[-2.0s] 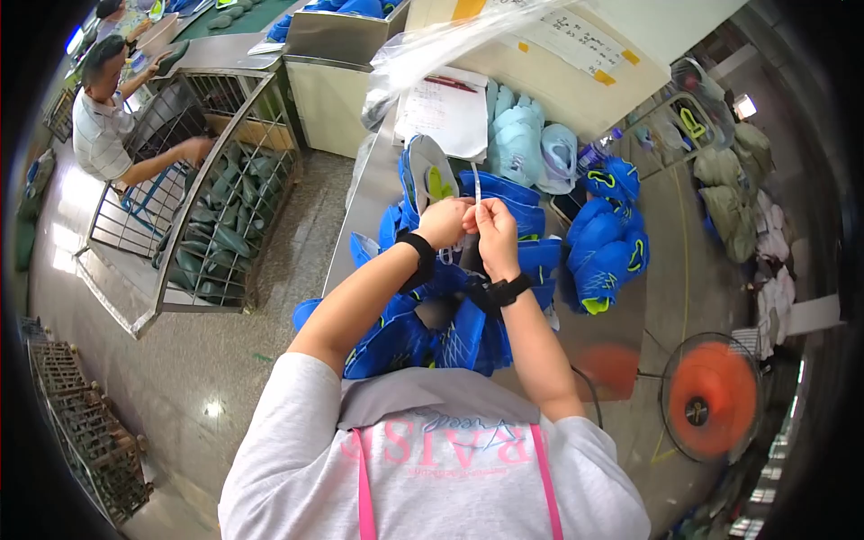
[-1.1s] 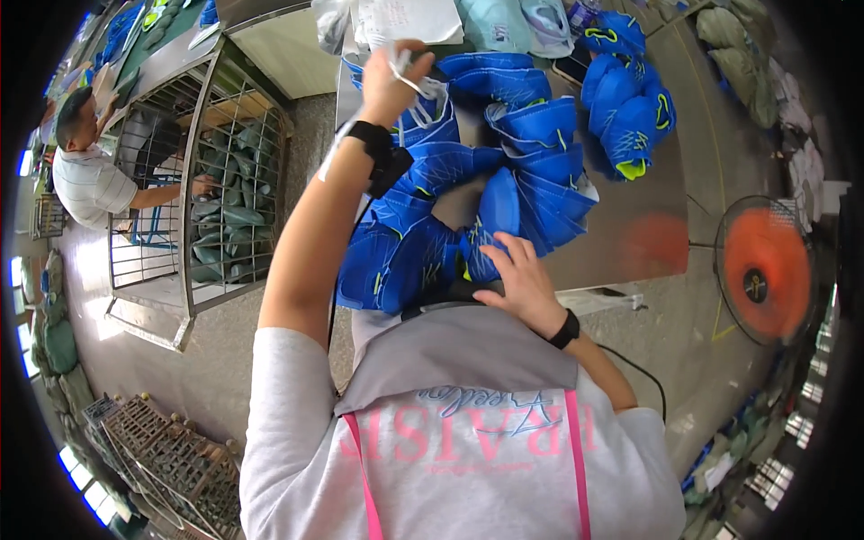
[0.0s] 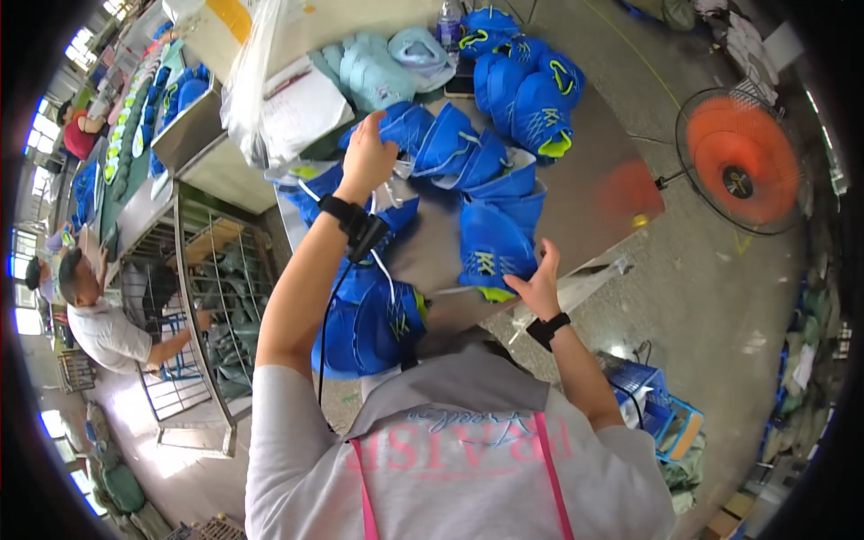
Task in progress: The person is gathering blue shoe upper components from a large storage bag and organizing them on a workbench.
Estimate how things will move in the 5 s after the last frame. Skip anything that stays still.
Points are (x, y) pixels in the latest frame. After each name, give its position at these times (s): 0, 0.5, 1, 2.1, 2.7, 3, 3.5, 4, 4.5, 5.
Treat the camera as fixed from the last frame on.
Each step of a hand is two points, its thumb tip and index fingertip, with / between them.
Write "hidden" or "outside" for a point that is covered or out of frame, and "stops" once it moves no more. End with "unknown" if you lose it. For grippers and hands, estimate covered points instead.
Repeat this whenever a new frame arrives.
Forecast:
stack of blue shoe uppers: (483, 178) (491, 189) (474, 194) (483, 187) (438, 121) (211, 270) (173, 305) (145, 197) (137, 97) (183, 95)
white tie string: (396, 173) (440, 175) (437, 187) (455, 204) (368, 271) (229, 378) (210, 370) (166, 248) (125, 156) (168, 115)
left hand: (391, 143)/(383, 114) (476, 144)/(443, 127) (472, 151)/(429, 137) (475, 166)/(443, 156) (366, 231)/(359, 154) (208, 348)/(194, 300) (178, 323)/(185, 299) (153, 232)/(152, 209) (123, 126)/(123, 117) (168, 96)/(169, 96)
right hand: (509, 276)/(545, 241) (517, 274)/(543, 216) (503, 233)/(522, 196) (480, 241)/(535, 203) (494, 252)/(562, 242) (298, 356)/(295, 357) (200, 347)/(180, 354) (170, 209)/(148, 214) (154, 111)/(147, 79) (189, 90)/(197, 69)

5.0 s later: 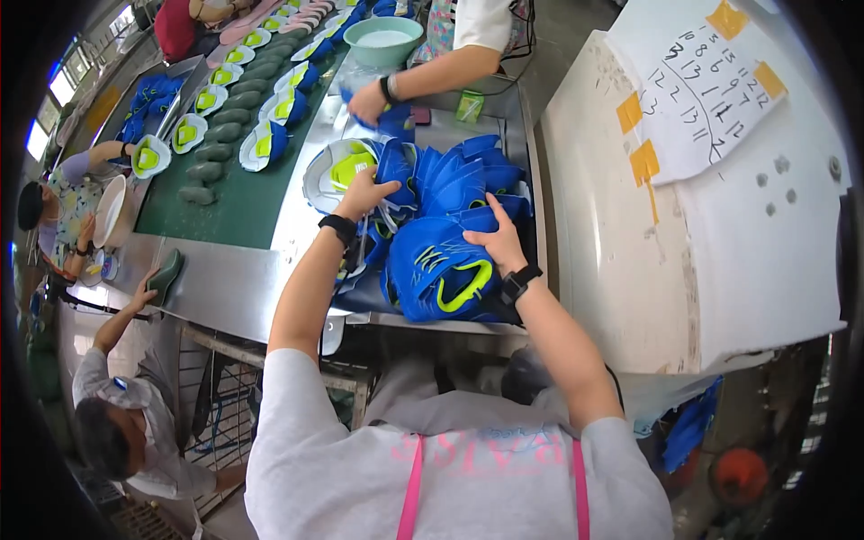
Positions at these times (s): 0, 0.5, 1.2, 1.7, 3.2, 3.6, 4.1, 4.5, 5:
stack of blue shoe uppers: (435, 216) (430, 211) (419, 192) (419, 192) (419, 192) (419, 192) (419, 192) hidden hidden
strung bundle of blue shoe uppers: (552, 520) (552, 520) (552, 520) (563, 515) outside outside outside (182, 530) (118, 445)
white tie string: (382, 219) (442, 310) (563, 479) (540, 516) outside outside outside outside (112, 475)
white tie string: (563, 503) (563, 503) (563, 503) (561, 497) outside outside outside (166, 516) (110, 445)
left hand: (398, 183)/(389, 173) (371, 190)/(376, 185) (594, 471)/(576, 464) (549, 521)/(549, 505) unknown
right hand: (464, 238)/(483, 193) (465, 226)/(488, 196) (526, 500)/(554, 472) outside outside outside outside (149, 523)/(155, 527) (98, 440)/(102, 446)

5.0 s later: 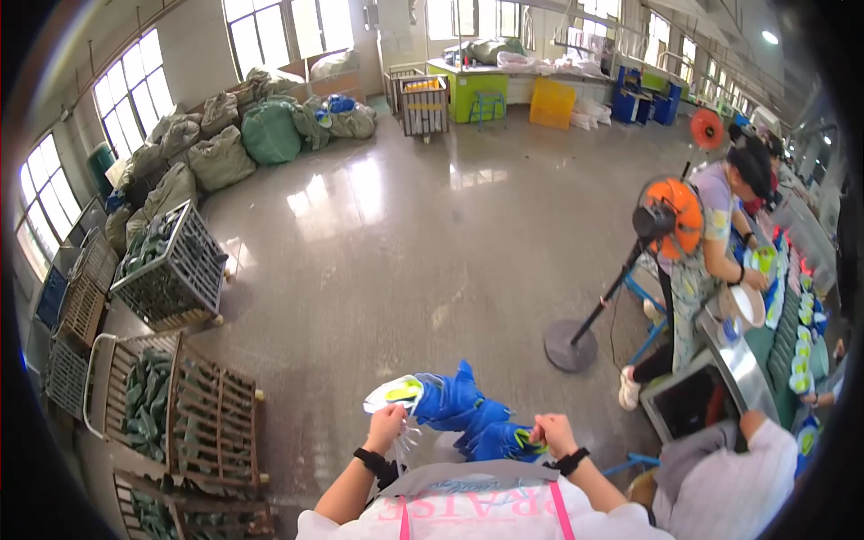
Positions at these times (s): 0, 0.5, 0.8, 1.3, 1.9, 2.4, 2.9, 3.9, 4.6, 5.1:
strung bundle of blue shoe uppers: (459, 412) (438, 271) (420, 228) (409, 167) (362, 139) (365, 114) (356, 111) (342, 122) (356, 129) (400, 122)
white tie string: (406, 436) (393, 312) (397, 243) (404, 156) (351, 144) (355, 123) (358, 108) (328, 134) (355, 124) (402, 127)
white tie string: (484, 417) (473, 253) hidden hidden hidden hidden hidden hidden hidden (395, 122)
left hand: (402, 407)/(406, 418) (383, 291)/(388, 295) (397, 226)/(401, 234) (400, 154)/(398, 161) (350, 141)/(351, 143) (361, 111)/(359, 114) (353, 108)/(352, 112) (329, 132)/(329, 134) (359, 121)/(358, 124) (410, 122)/(410, 126)
right hand: (537, 418)/(535, 433) (478, 253)/(478, 260) (479, 235)/(484, 241) (445, 198)/(450, 201) (386, 147)/(390, 148) (374, 129)/(377, 131) (368, 118)/(371, 119) (349, 117)/(352, 119) (359, 138)/(358, 141) (392, 122)/(391, 125)

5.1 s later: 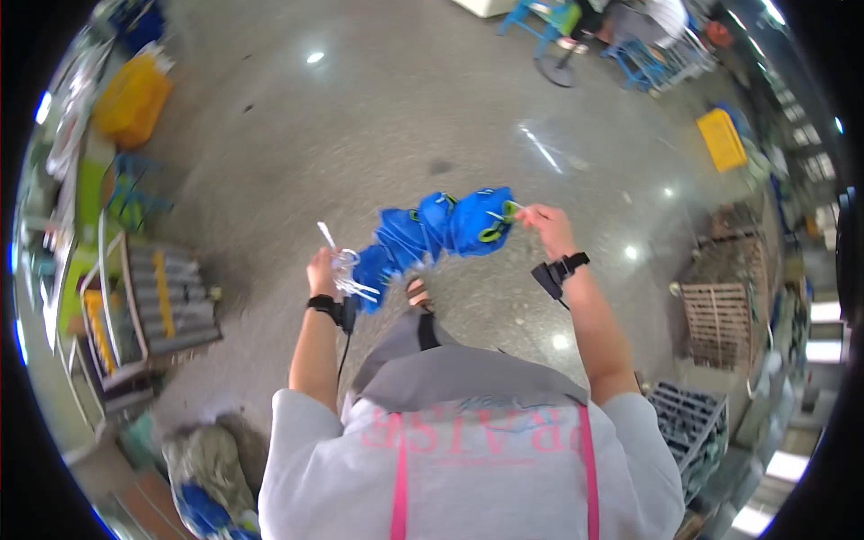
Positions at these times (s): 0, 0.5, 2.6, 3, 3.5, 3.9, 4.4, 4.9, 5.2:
strung bundle of blue shoe uppers: (429, 232) (480, 115) outside outside outside outside outside outside hidden
white tie string: (346, 274) (365, 138) outside outside outside outside (596, 7) (662, 63) (687, 79)
white tie string: (506, 212) (556, 108) hidden outside outside outside (619, 20) (655, 63) (687, 79)
left hand: (326, 253)/(334, 256) (358, 116)/(363, 121) outside outside outside outside (613, 13)/(608, 16) (673, 64)/(668, 64) (694, 81)/(690, 82)
right hand: (528, 209)/(520, 217) (576, 103)/(562, 97) outside outside outside outside (639, 33)/(632, 29) (660, 80)/(663, 89) (683, 72)/(693, 84)

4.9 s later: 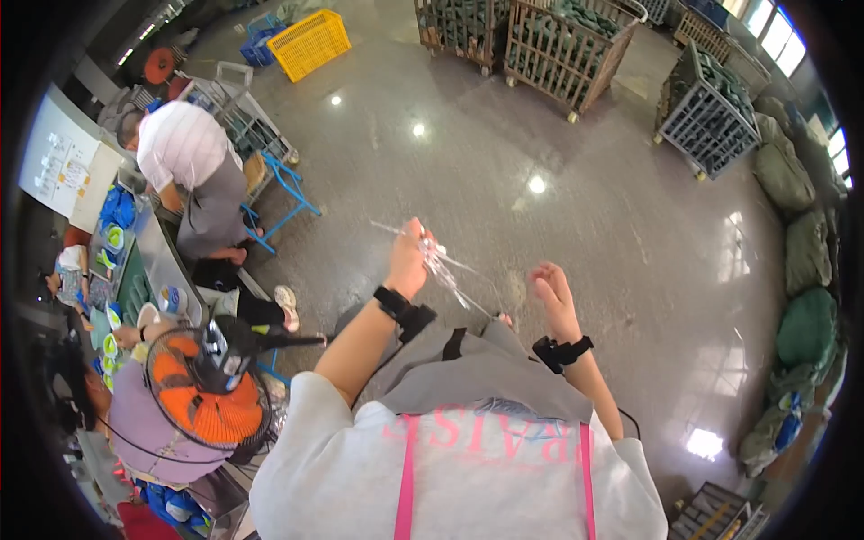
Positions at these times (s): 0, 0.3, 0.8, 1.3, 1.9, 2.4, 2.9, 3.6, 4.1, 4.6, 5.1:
white tie string: (435, 256) (448, 182) (423, 110) (368, 44) (306, 39) (279, 24) (248, 31) (217, 53) (211, 65) (208, 88) hidden
white tie string: (456, 283) (448, 182) (423, 110) (368, 44) (306, 39) (279, 24) (248, 31) (217, 53) (211, 65) (208, 88) hidden
left hand: (417, 222)/(421, 236) (427, 155)/(438, 168) (396, 92)/(388, 86) (364, 50)/(366, 58) (311, 43)/(313, 48) (280, 26)/(281, 27) (248, 33)/(247, 34) (214, 56)/(213, 57) (208, 66)/(208, 66) (194, 85)/(186, 93) (195, 83)/(189, 92)
right hand: (537, 287)/(537, 270) (444, 200)/(442, 160) (430, 104)/(433, 106) (384, 33)/(384, 36) (317, 36)/(317, 38) (275, 21)/(275, 23) (246, 30)/(247, 31) (219, 54)/(221, 55) (211, 66)/(213, 67) (208, 86)/(210, 85) (216, 89)/(214, 89)

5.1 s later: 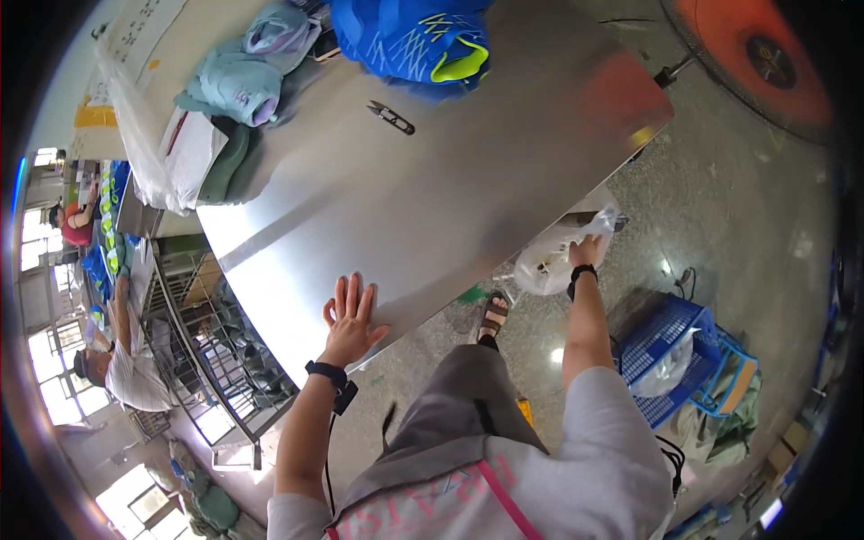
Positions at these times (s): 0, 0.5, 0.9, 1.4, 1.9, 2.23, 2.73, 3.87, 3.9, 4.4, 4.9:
left hand: (388, 329)/(368, 287) (391, 308)/(374, 269) (414, 421)/(414, 405) (425, 517)/(425, 516) (408, 493)/(411, 490) (352, 511)/(360, 512) (397, 494)/(403, 491) (279, 511)/(281, 510) (278, 512)/(280, 511) (232, 508)/(232, 506) (274, 524)/(276, 523)
right hand: (575, 242)/(589, 230) (560, 276)/(560, 274) (475, 395)/(475, 389) (369, 398)/(371, 391) (362, 457)/(366, 453) (316, 467)/(320, 465) (299, 470)/(301, 464) (243, 495)/(244, 494) (241, 496)/(242, 495) (231, 462)/(234, 461) (217, 486)/(218, 485)

